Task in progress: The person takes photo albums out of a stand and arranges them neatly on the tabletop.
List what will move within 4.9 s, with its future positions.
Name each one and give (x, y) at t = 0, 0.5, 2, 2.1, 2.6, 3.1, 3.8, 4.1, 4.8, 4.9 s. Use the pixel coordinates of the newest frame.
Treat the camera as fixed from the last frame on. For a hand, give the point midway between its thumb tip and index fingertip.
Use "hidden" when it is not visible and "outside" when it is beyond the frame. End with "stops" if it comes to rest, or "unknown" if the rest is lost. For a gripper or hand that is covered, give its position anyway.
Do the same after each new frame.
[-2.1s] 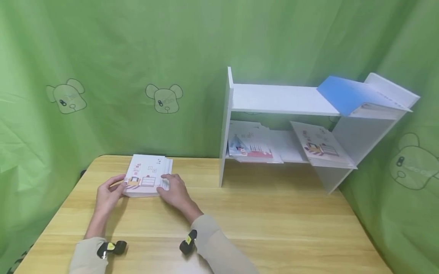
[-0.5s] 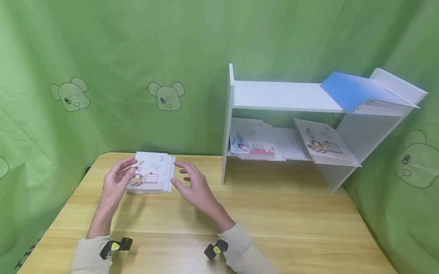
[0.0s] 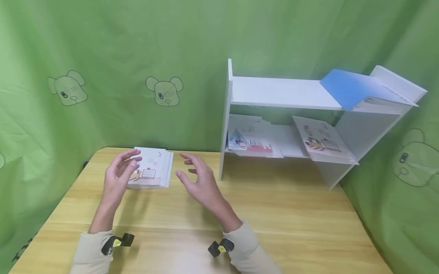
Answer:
left hand: (147, 156) (152, 157) (190, 156) (193, 156) (204, 159) (214, 158) (231, 158) (237, 158) (252, 157) (256, 156)
right hand: (190, 163) (200, 161) (235, 159) (237, 158) (246, 159) (257, 160) (275, 160) (281, 160) (295, 159) (297, 159)

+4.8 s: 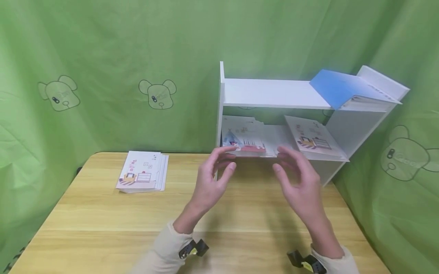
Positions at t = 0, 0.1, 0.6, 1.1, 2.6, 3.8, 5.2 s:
left hand: (245, 156) (248, 156) (261, 153) (273, 147) (316, 127) (334, 115) (356, 104)
right hand: (287, 157) (289, 157) (303, 156) (326, 149) (366, 138) (388, 124) (401, 113)

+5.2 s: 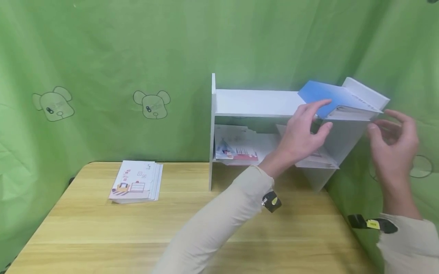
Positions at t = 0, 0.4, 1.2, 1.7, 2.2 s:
right hand: (385, 121) (381, 116) (376, 116) (379, 116) (374, 116)

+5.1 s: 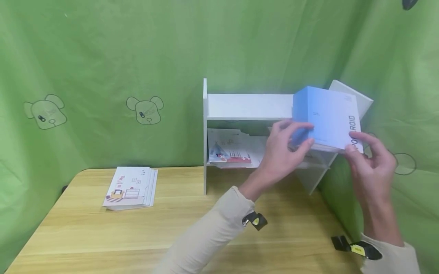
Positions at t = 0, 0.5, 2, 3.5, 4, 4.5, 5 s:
blue and white Polaroid photo album stack: (328, 119) (328, 125) (313, 148) (284, 159) (280, 162) (277, 163) (272, 166)
left hand: (322, 133) (319, 141) (302, 168) (273, 177) (269, 178) (266, 178) (261, 178)
right hand: (358, 142) (357, 151) (343, 170) (314, 175) (309, 175) (308, 177) (302, 180)

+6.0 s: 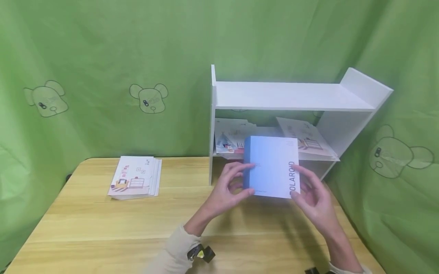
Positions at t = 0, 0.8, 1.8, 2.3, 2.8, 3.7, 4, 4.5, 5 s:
blue and white Polaroid photo album stack: (272, 167) (258, 168) (244, 172) (235, 172) (230, 172) (226, 172) (223, 172) (213, 170) (206, 166)
left hand: (264, 177) (249, 180) (235, 185) (226, 185) (221, 185) (216, 187) (213, 187) (203, 185) (196, 182)
right hand: (303, 181) (290, 183) (275, 187) (266, 184) (261, 185) (254, 187) (250, 186) (240, 184) (233, 181)

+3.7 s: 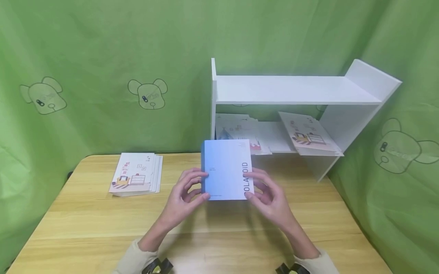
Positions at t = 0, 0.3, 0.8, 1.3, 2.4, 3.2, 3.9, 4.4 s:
blue and white Polaroid photo album stack: (228, 169) (224, 169) (214, 167) (207, 163) (192, 160) (188, 158) (182, 157) (181, 158)
left hand: (217, 184) (214, 184) (204, 182) (197, 179) (182, 175) (178, 173) (174, 170) (174, 170)
right hand: (256, 184) (252, 183) (242, 181) (235, 178) (220, 175) (217, 171) (211, 168) (209, 168)

